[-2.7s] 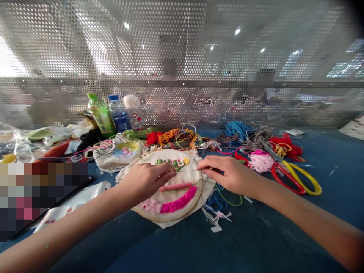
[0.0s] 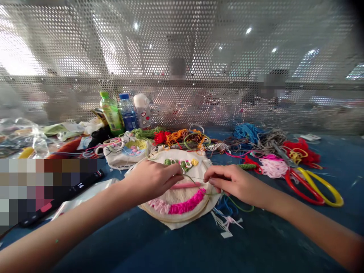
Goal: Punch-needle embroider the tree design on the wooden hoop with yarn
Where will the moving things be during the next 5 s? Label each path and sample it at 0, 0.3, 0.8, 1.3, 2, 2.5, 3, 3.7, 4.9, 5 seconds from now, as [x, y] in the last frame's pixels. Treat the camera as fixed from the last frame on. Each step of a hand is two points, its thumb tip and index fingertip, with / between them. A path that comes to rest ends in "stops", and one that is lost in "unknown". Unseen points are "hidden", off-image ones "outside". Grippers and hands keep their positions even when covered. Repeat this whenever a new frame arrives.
pink punch needle: [184, 186] [184, 186] [184, 186] [185, 185] [181, 159] [185, 162] [186, 162] [192, 172] [184, 167] [184, 168]
green yarn strand: [236, 205] [235, 204] [234, 204] [237, 206] [244, 205] [245, 206] [244, 205] [242, 201] [233, 193] [232, 194]
thin wire needle threader: [195, 178] [195, 179] [193, 181] [209, 171] [220, 154] [223, 156] [223, 157] hidden [209, 169] [208, 169]
left hand: [179, 175]/[176, 176] [176, 176]/[172, 178] [170, 178]/[171, 181] [177, 184]/[169, 184] [173, 163]/[169, 163] [175, 167]/[173, 166] [176, 168]/[173, 167] [181, 174]/[179, 173] [172, 168]/[175, 167] [172, 169]/[174, 169]
right hand: [210, 181]/[205, 185] [212, 182]/[205, 186] [210, 185]/[204, 188] [216, 171]/[211, 177] [235, 155]/[237, 160] [237, 157]/[239, 162] [238, 159]/[239, 164] [218, 174]/[206, 154] [219, 168]/[219, 177] [218, 170]/[216, 178]

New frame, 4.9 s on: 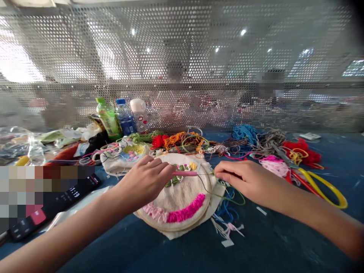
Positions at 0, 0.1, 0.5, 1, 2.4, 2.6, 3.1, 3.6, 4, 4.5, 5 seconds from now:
pink punch needle: [181, 174] [181, 175] [191, 182] [190, 167] [184, 222] [190, 232] [167, 231] [168, 224] [171, 224] [172, 230] [175, 228]
green yarn strand: [232, 201] [231, 201] [217, 194] [229, 200] [205, 242] [210, 243] [185, 246] [186, 238] [187, 240] [186, 246] [188, 246]
thin wire needle threader: [207, 174] [206, 175] [187, 170] [165, 164] [154, 149] [160, 152] [162, 146] [161, 144] [164, 144] [170, 142] [168, 148]
left hand: [170, 175]/[172, 174] [170, 175]/[171, 175] [177, 185]/[177, 185] [162, 166]/[161, 168] [156, 146]/[155, 154] [161, 150]/[159, 158] [163, 153]/[161, 158] [164, 155]/[161, 158] [167, 153]/[165, 161] [172, 159]/[170, 167] [165, 160]/[164, 165]
right hand: [217, 174]/[217, 183] [216, 175]/[215, 184] [208, 183]/[208, 189] [209, 171]/[205, 175] [212, 183]/[208, 187] [184, 179]/[178, 178] [161, 162]/[163, 168] [159, 165]/[162, 169] [166, 157]/[171, 168] [164, 172]/[167, 171] [171, 164]/[174, 171]

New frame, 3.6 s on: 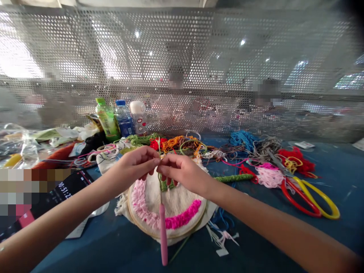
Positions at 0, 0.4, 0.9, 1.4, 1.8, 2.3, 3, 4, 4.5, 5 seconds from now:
pink punch needle: [163, 232] [165, 232] [166, 239] [170, 236] [169, 237] [180, 250] [182, 245] [174, 239] [173, 246] [172, 244]
green yarn strand: [181, 248] [181, 249] [180, 255] [182, 253] [186, 250] [197, 253] [197, 251] [190, 251] [185, 252] [183, 256]
thin wire needle threader: [159, 149] [162, 149] [168, 147] [166, 153] [169, 168] [170, 169] [175, 169] hidden hidden hidden
left hand: [162, 160]/[159, 162] [165, 158]/[163, 166] [169, 165]/[168, 173] [163, 165]/[161, 169] [170, 170]/[170, 175] [174, 177]/[174, 184] [170, 174]/[168, 180] [162, 162]/[167, 158] [187, 205]/[174, 218] [186, 202]/[173, 213]
right hand: [156, 170]/[159, 174] [164, 162]/[168, 173] [161, 177]/[165, 176] [168, 170]/[171, 176] [167, 171]/[166, 172] [169, 166]/[164, 162] [177, 175]/[172, 165] [177, 171]/[172, 162] [202, 143]/[204, 135] [196, 100]/[196, 96]

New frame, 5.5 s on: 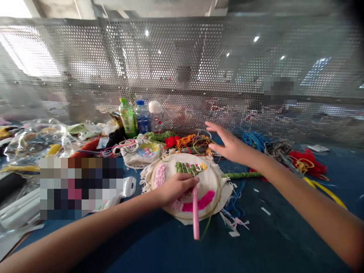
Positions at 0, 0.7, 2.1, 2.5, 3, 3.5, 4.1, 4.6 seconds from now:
pink punch needle: [196, 212] [219, 184] [213, 208] [214, 222] [217, 199] [230, 168] [230, 171] [228, 171]
green yarn strand: [206, 227] [240, 185] [231, 254] [227, 184] [240, 248] [210, 177] stops
left hand: [201, 179]/[192, 191] [198, 163]/[198, 172] [203, 176]/[202, 182] [211, 189]/[200, 201] [194, 163]/[192, 171] [167, 163]/[161, 163] [163, 158]/[161, 157] [149, 146]/[146, 144]
right hand: [211, 146]/[206, 124] [217, 199]/[203, 175] [198, 202]/[210, 219] [202, 215]/[213, 231] [205, 191]/[217, 211] [225, 159]/[226, 172] [225, 160]/[223, 172] [223, 161]/[221, 173]

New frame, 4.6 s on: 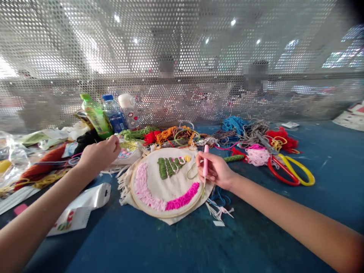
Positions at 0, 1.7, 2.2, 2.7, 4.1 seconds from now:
pink punch needle: [206, 162] [210, 152] [276, 110] [255, 127] [213, 172]
wooden embroidery hoop with fabric: [168, 182] hidden [155, 172] [181, 177] [184, 172]
green yarn strand: [192, 172] [200, 171] [262, 117] [236, 149] [194, 195]
right hand: [200, 153]/[199, 165] [204, 143]/[206, 152] [278, 98]/[281, 104] [254, 111]/[255, 125] [203, 170]/[205, 182]

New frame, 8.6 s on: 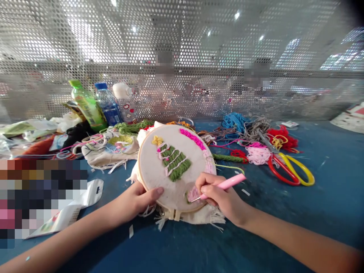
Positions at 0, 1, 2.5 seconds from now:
green yarn strand: [231, 168] [230, 169] [190, 191]
right hand: [202, 190]/[204, 196] [199, 186]/[201, 194] [206, 182]/[207, 190]

